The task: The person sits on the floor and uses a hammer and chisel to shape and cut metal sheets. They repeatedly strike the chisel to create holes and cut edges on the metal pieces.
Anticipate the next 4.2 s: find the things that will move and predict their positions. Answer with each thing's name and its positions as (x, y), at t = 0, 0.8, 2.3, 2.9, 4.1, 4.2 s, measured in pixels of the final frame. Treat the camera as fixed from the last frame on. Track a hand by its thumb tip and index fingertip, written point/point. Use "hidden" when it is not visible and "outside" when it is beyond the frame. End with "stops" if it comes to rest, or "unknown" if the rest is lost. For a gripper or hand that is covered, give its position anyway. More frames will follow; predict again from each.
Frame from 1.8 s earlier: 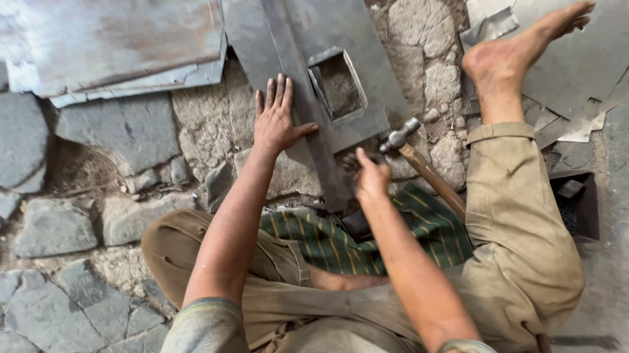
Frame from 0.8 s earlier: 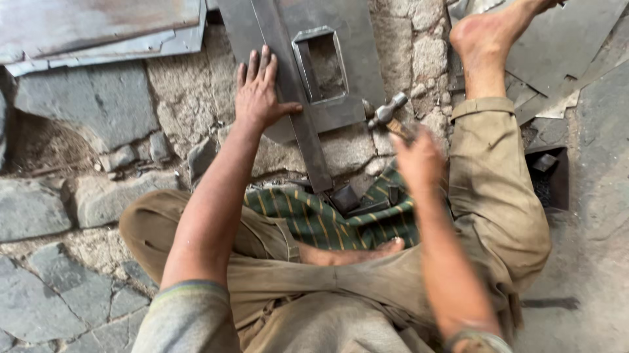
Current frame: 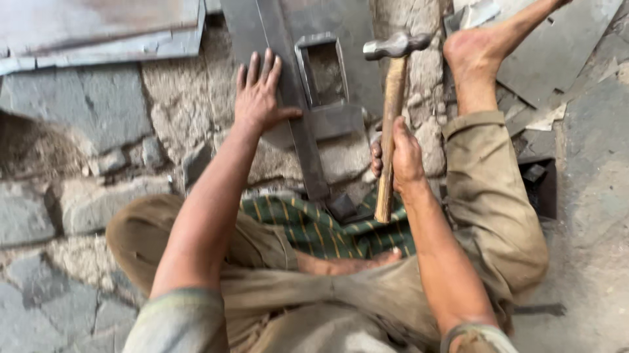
ball-peen hammer with wooden handle: (392, 108) (385, 91) (395, 136) (427, 113) (362, 125) (379, 124)
left hand: (299, 118)/(275, 57) (305, 122)/(276, 61) (303, 118)/(271, 59) (303, 128)/(269, 59) (310, 128)/(277, 59) (310, 128)/(276, 59)
right hand: (406, 121)/(381, 133) (396, 93)/(369, 105) (380, 145)/(359, 154) (399, 147)/(375, 147) (360, 151)/(349, 165) (370, 154)/(356, 164)

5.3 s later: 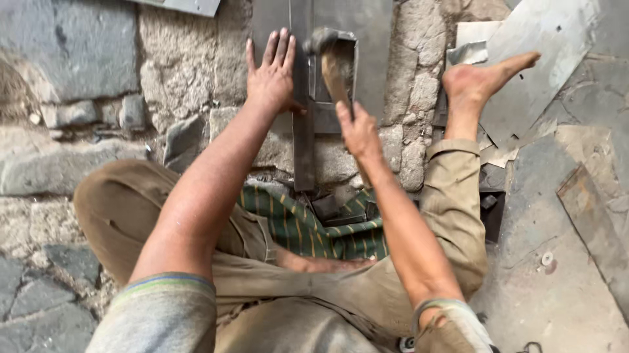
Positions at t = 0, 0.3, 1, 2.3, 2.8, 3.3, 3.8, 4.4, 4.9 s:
ball-peen hammer with wooden handle: (340, 93) (345, 79) (348, 94) (350, 119) (348, 97) (347, 76) (342, 101) (339, 124) (378, 255)
L-shaped steel square bar: (302, 78) (302, 78) (302, 78) (302, 78) (302, 78) (302, 78) (302, 78) (302, 78) (359, 5)
left hand: (302, 116)/(290, 32) (303, 117)/(289, 32) (303, 127)/(293, 45) (299, 102)/(295, 16) (296, 106)/(295, 20) (297, 107)/(296, 20) (296, 108)/(296, 21) (300, 100)/(296, 9) (317, 146)/(281, 123)
right hand: (344, 109)/(352, 106) (350, 84)/(358, 86) (346, 112)/(348, 125) (351, 155)/(345, 147) (345, 117)/(344, 129) (348, 95)/(343, 115) (340, 126)/(338, 140) (338, 142)/(337, 150) (367, 207)/(374, 200)

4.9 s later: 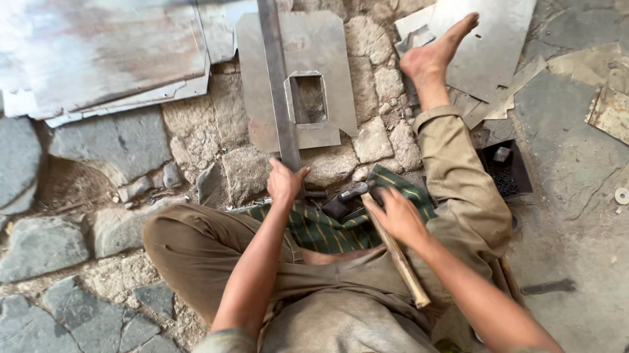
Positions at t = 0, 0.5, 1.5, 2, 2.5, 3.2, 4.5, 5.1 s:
ball-peen hammer with wooden handle: (388, 240) (388, 242) (388, 244) (400, 227) (355, 107) (345, 102) (319, 118) (304, 113)
metal sheet with rectangular cutout: (298, 80) (310, 90) (315, 121) stops
L-shaped steel square bar: (278, 74) (282, 88) (244, 98) (275, 109) (283, 113) (287, 132) stops
left hand: (309, 172)/(279, 167) (300, 190)/(283, 186) (284, 187)/(269, 190) (314, 184)/(292, 186) (296, 146)/(270, 102) (300, 154)/(271, 113) (301, 161)/(280, 116) (301, 163)/(281, 118)
right hand: (372, 206)/(381, 200) (348, 128)/(342, 126) (373, 121)/(387, 99) (376, 218)/(378, 206) (359, 133)/(353, 137) (361, 119)/(349, 136) (333, 138)/(325, 154) (326, 128)/(322, 146)

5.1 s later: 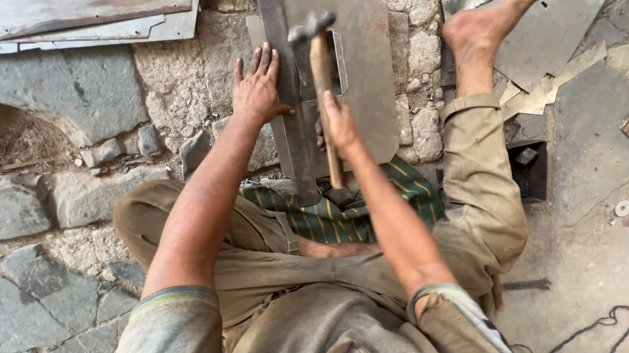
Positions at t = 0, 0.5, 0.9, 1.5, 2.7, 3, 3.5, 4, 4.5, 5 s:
ball-peen hammer with wooden handle: (324, 88) (370, 89) (355, 112) (350, 129) (327, 56) (339, 60) (325, 99) (356, 93) (333, 109) (329, 109)
left hand: (292, 121)/(272, 51) (293, 121)/(271, 51) (295, 121)/(271, 51) (293, 119)/(270, 51) (296, 117)/(275, 44) (296, 114)/(273, 39) (295, 106)/(273, 30) (295, 107)/(272, 30) (295, 102)/(272, 25) (296, 103)/(273, 24)
right hand: (338, 92)/(326, 111) (364, 110)/(342, 120) (353, 129)/(340, 142) (347, 147)/(349, 164) (341, 91)/(338, 97) (349, 93)/(342, 102) (344, 107)/(342, 120) (357, 125)/(348, 125) (342, 131)/(347, 137) (343, 127)/(350, 137)

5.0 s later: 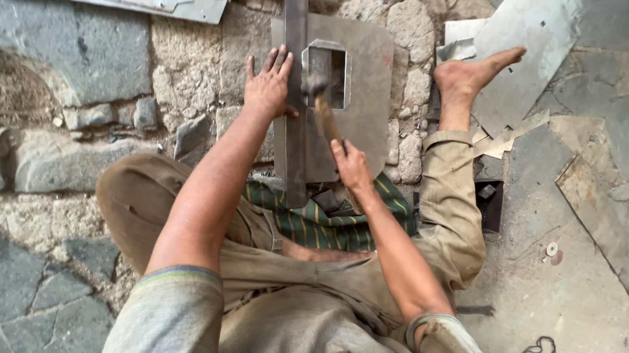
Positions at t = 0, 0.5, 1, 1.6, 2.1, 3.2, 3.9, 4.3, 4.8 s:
ball-peen hammer with wooden handle: (331, 132) (345, 105) (347, 87) (332, 101) (331, 120) (400, 184) stops
metal sheet with rectangular cutout: (334, 100) (334, 100) (334, 100) (334, 100) (334, 100) (353, 115) (491, 79) (274, 54) (274, 54)
L-shaped steel square bar: (296, 90) (296, 90) (296, 90) (296, 90) (296, 90) (361, 85) (43, 44) outside outside
left hand: (296, 123)/(289, 52) (297, 121)/(292, 52) (297, 120)/(292, 49) (296, 118)/(292, 48) (298, 117)/(295, 47) (320, 162)/(289, 144) (41, 190)/(31, 195) outside (283, 184)/(286, 176)
right hand: (340, 150)/(340, 161) (346, 121)/(340, 122) (348, 106)/(343, 122) (344, 114)/(343, 122) (342, 137)/(345, 145) (363, 184)/(348, 178) (518, 116)/(523, 97) (354, 148)/(350, 143) (290, 179)/(299, 175)

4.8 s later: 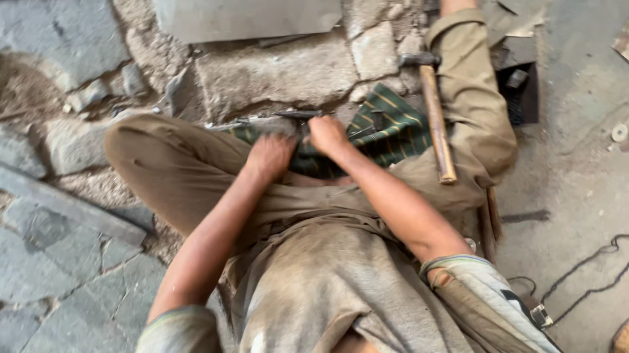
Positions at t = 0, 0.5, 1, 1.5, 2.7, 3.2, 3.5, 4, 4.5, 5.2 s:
ball-peen hammer with wooden handle: (434, 113) (434, 113) (434, 113) (434, 113) (434, 113) (434, 113) (435, 130) (499, 190) (503, 174) (465, 170)
metal sheet with rectangular cutout: (251, 17) (251, 17) (251, 17) outside outside (261, 10) stops
thin steel punch chisel: hidden hidden (320, 96) (246, 65) (305, 116) (259, 190) (187, 235) (103, 248) hidden hidden
small dark metal block: (330, 143) (330, 143) (330, 143) (330, 143) (330, 143) (330, 143) (330, 143) (330, 143) (324, 138) (318, 133)
left hand: (296, 145)/(299, 136) (297, 161)/(296, 159) (256, 82)/(261, 84) (179, 24)/(179, 26) (194, 62)/(168, 68) (262, 193)/(266, 181) (167, 238)/(174, 219) (104, 263)/(64, 218) (329, 132)/(332, 128) (331, 148)/(329, 146)
right hand: (311, 141)/(320, 134) (316, 113)/(319, 108) (313, 107)/(318, 99) (242, 73)/(250, 59) (301, 104)/(298, 96) (391, 130)/(423, 131) (426, 136)/(427, 139) (518, 264)/(512, 202) (495, 207)/(508, 178) (455, 185)/(467, 164)

